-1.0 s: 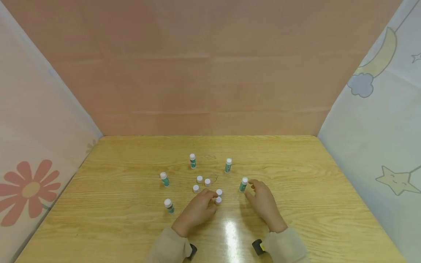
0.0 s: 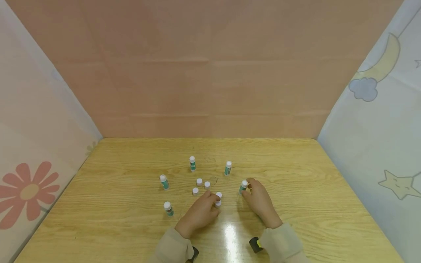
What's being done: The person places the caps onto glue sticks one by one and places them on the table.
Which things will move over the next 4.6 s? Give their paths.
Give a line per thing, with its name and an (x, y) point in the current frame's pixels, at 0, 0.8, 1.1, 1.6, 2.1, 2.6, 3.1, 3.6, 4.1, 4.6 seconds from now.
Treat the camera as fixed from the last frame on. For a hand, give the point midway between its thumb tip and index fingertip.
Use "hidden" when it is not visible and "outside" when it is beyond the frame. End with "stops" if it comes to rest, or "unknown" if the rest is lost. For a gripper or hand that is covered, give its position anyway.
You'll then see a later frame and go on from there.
green and white glue stick: (243, 188) (241, 191) (240, 190) (237, 190) (237, 190) (238, 191) (240, 193) (240, 193) (235, 197) (235, 200)
left hand: (223, 208) (225, 211) (225, 213) (224, 215) (223, 215) (223, 214) (222, 214) (219, 206) (218, 201) (217, 198)
right hand: (246, 190) (245, 194) (243, 194) (240, 194) (240, 195) (240, 196) (241, 198) (241, 197) (236, 202) (235, 204)

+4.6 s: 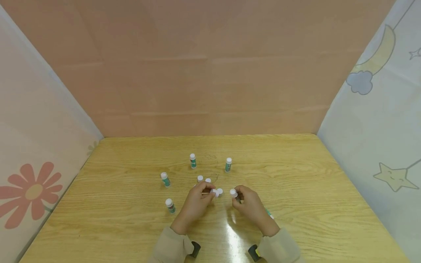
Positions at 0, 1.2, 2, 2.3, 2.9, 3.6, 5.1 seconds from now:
green and white glue stick: (236, 196) (233, 202) (231, 205) stops
white glue stick cap: (216, 193) (218, 194) (221, 196) (221, 198) (222, 199) (222, 201) (222, 202)
left hand: (218, 194) (220, 195) (222, 197) (223, 197) (224, 198) (225, 202) (225, 204)
right hand: (236, 200) (232, 205) (230, 207) (229, 207) (229, 208) stops

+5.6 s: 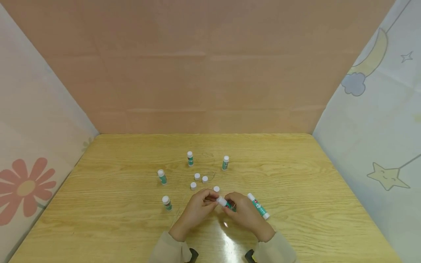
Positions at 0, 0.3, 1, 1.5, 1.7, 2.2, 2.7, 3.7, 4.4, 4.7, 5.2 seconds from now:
green and white glue stick: (229, 206) (234, 203) (243, 196) (251, 193) (253, 194) (263, 194) (266, 197) (266, 197) (265, 199) stops
white glue stick cap: (222, 202) (227, 198) (236, 191) (244, 187) (247, 188) (257, 187) (261, 191) (260, 193) (260, 195) stops
left hand: (221, 203) (220, 204) (219, 204) (218, 204) (218, 204) (217, 205) (212, 205) (205, 207) (194, 210) (190, 209) (183, 210)
right hand: (226, 208) (232, 204) (242, 198) (250, 194) (253, 195) (263, 194) (267, 197) (267, 200) stops

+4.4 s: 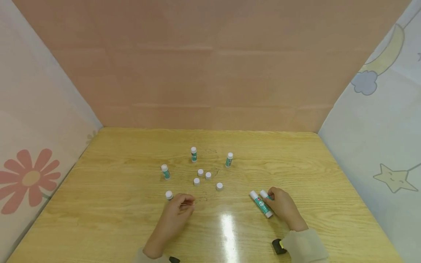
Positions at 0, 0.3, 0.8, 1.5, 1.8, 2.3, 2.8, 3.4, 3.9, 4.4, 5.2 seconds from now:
left hand: (198, 207) (193, 206) (187, 207) (168, 205) (161, 204) (161, 204) (163, 205) (167, 203) (169, 202) (172, 200) (174, 200)
right hand: (271, 201) (271, 201) (271, 201) (271, 199) (269, 197) (265, 192) (257, 189) (247, 189) (235, 191) (226, 191) (218, 192)

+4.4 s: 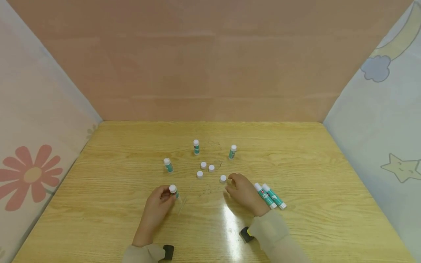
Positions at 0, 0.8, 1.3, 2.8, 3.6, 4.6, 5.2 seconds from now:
green and white glue stick: (174, 192) (174, 192) (175, 191) (188, 196) (194, 200) (198, 200) (199, 201)
white glue stick cap: (223, 179) (223, 183) (225, 185) (219, 190) (216, 192) (214, 194) (213, 196)
left hand: (176, 195) (178, 195) (180, 196) (192, 199) (198, 202) (201, 204) (202, 205)
right hand: (230, 184) (222, 186) (224, 188) (222, 192) (219, 196) stops

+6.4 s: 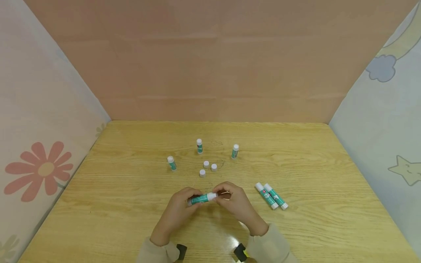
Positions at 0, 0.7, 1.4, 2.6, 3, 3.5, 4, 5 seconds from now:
green and white glue stick: (200, 199) (199, 198) (200, 197) (189, 192) (183, 193) (180, 193) (180, 194) (176, 192)
white glue stick cap: (212, 196) (211, 195) (211, 193) (197, 185) (189, 186) (187, 187) (186, 188) (183, 187)
left hand: (205, 203) (205, 203) (206, 202) (194, 196) (186, 197) (182, 198) (182, 199) (176, 197)
right hand: (215, 198) (214, 197) (214, 195) (218, 186) (218, 185) (219, 185) (220, 183) (221, 173)

